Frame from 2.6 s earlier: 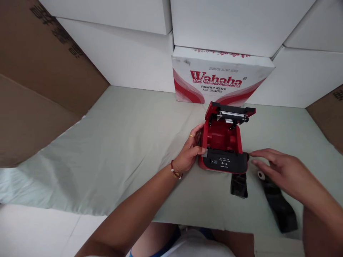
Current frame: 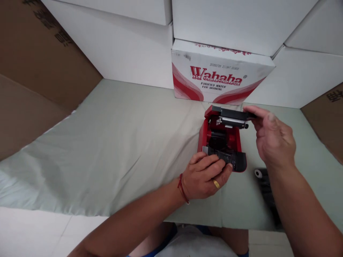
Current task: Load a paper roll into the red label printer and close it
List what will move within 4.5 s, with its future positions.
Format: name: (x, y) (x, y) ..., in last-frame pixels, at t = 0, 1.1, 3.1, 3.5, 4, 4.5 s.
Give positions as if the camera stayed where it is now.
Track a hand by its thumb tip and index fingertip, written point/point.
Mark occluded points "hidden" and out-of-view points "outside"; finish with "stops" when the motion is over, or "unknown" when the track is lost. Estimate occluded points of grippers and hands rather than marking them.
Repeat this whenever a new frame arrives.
black paper roll with white core: (262, 176) (262, 176) (262, 176) (265, 176) (248, 161) (215, 134)
left hand: (226, 171)/(232, 168) (203, 150)/(198, 121) (194, 152)/(196, 154) (194, 152)/(197, 153) (193, 147)/(199, 149) (221, 173)/(227, 167)

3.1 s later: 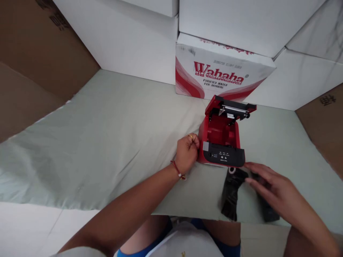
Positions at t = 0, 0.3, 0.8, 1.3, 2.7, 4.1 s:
black paper roll with white core: (261, 178) (260, 172) (252, 153) (216, 130) hidden (217, 132)
left hand: (194, 148)/(195, 149) (193, 148)/(196, 149) (192, 143)/(198, 145) (221, 168)/(226, 162) (201, 144)/(212, 126) (204, 146)/(198, 115)
right hand: (250, 176)/(244, 167) (264, 172)/(256, 164) (251, 167)/(244, 155) (220, 131)/(217, 128) (243, 146)/(226, 137) (226, 133)/(221, 132)

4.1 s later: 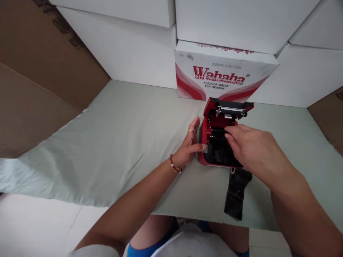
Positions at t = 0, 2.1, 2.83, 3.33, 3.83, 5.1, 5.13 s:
black paper roll with white core: (241, 176) (272, 173) (217, 137) (218, 134) (218, 134) hidden hidden
black paper roll with white core: (218, 133) (260, 198) stops
left hand: (206, 147)/(200, 117) (205, 144)/(204, 121) (206, 144)/(204, 121) (222, 174)/(239, 167) (223, 166)/(231, 167) (206, 149)/(198, 116) (207, 149)/(198, 115)
right hand: (227, 134)/(224, 133) (273, 180)/(258, 162) (219, 139)/(212, 133) (236, 175)/(224, 164) unknown

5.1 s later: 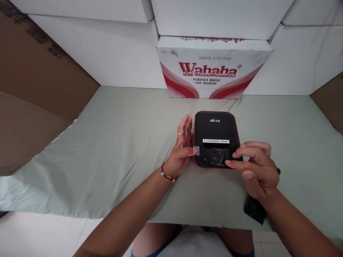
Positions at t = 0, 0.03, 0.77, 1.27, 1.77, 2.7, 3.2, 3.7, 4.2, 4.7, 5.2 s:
black paper roll with white core: hidden hidden (209, 137) (209, 129) (269, 166) (233, 183) stops
black paper roll with white core: (257, 206) (257, 206) (257, 206) (257, 206) (257, 206) (221, 147) (210, 129) (210, 140) stops
left hand: (199, 152)/(189, 115) (199, 151)/(189, 115) (199, 151)/(196, 121) (200, 150)/(197, 121) (198, 148)/(197, 121) (193, 136)/(194, 127) (215, 179)/(215, 156) (218, 173)/(226, 167) (218, 171)/(228, 168) (195, 155)/(197, 131) (199, 150)/(191, 128)
right hand: (246, 170)/(226, 165) (246, 170)/(226, 165) (220, 130)/(215, 133) (216, 133)/(213, 127) (263, 172)/(261, 161) unknown

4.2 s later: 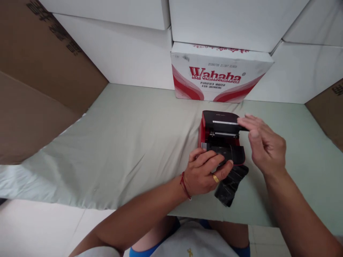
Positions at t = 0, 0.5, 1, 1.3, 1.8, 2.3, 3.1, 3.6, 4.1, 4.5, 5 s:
black paper roll with white core: (239, 172) (239, 172) (239, 172) (239, 172) (239, 172) (239, 172) (239, 172) (239, 172) (273, 183) (219, 132) (218, 134)
black paper roll with white core: (217, 141) (217, 141) (217, 141) (217, 141) (217, 141) (215, 129) (259, 143) (263, 170) stops
left hand: (222, 167)/(232, 164) (203, 151)/(206, 129) (206, 147)/(199, 127) (204, 145)/(197, 116) (205, 144)/(200, 119) (199, 133)/(198, 128) (200, 133)/(199, 130) (200, 133)/(198, 129) (196, 131)/(195, 129) (218, 170)/(225, 157) (221, 169)/(229, 165)
right hand: (250, 132)/(237, 123) (242, 150)/(230, 141) (240, 162)/(231, 146) (241, 168)/(229, 157) (239, 166)/(227, 161) (219, 128)/(214, 131) (259, 152)/(253, 141) (258, 167)/(252, 163) (274, 190)/(261, 171) (223, 135)/(219, 130) (233, 119)/(227, 117)

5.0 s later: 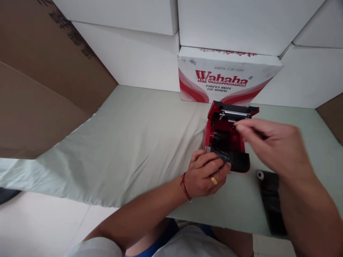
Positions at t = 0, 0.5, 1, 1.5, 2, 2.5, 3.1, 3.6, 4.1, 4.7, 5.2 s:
black paper roll with white core: (222, 138) (222, 138) hidden hidden hidden hidden (222, 138) (220, 133) (257, 192) (229, 192) (229, 192)
black paper roll with white core: (267, 178) (267, 178) (267, 178) (267, 178) (267, 178) (267, 178) (267, 178) (267, 178) (267, 178) (267, 175) (248, 153)
left hand: (224, 174)/(232, 170) (227, 172)/(236, 171) (228, 172)/(235, 174) (197, 142)/(207, 125) (208, 151)/(198, 119) (209, 152)/(203, 122) (200, 135)/(198, 131) (200, 144)/(197, 145) (202, 139)/(196, 136) (205, 141)/(191, 146) (204, 141)/(193, 147)
right hand: (237, 124)/(231, 122) (257, 126)/(250, 113) (244, 158)/(236, 150) (244, 157)/(237, 150) (240, 177)/(227, 163) (238, 178)/(232, 172) (229, 138)/(222, 137) (225, 138)/(224, 132) (257, 194)/(251, 182) (266, 177)/(261, 167) (244, 150)/(240, 139)

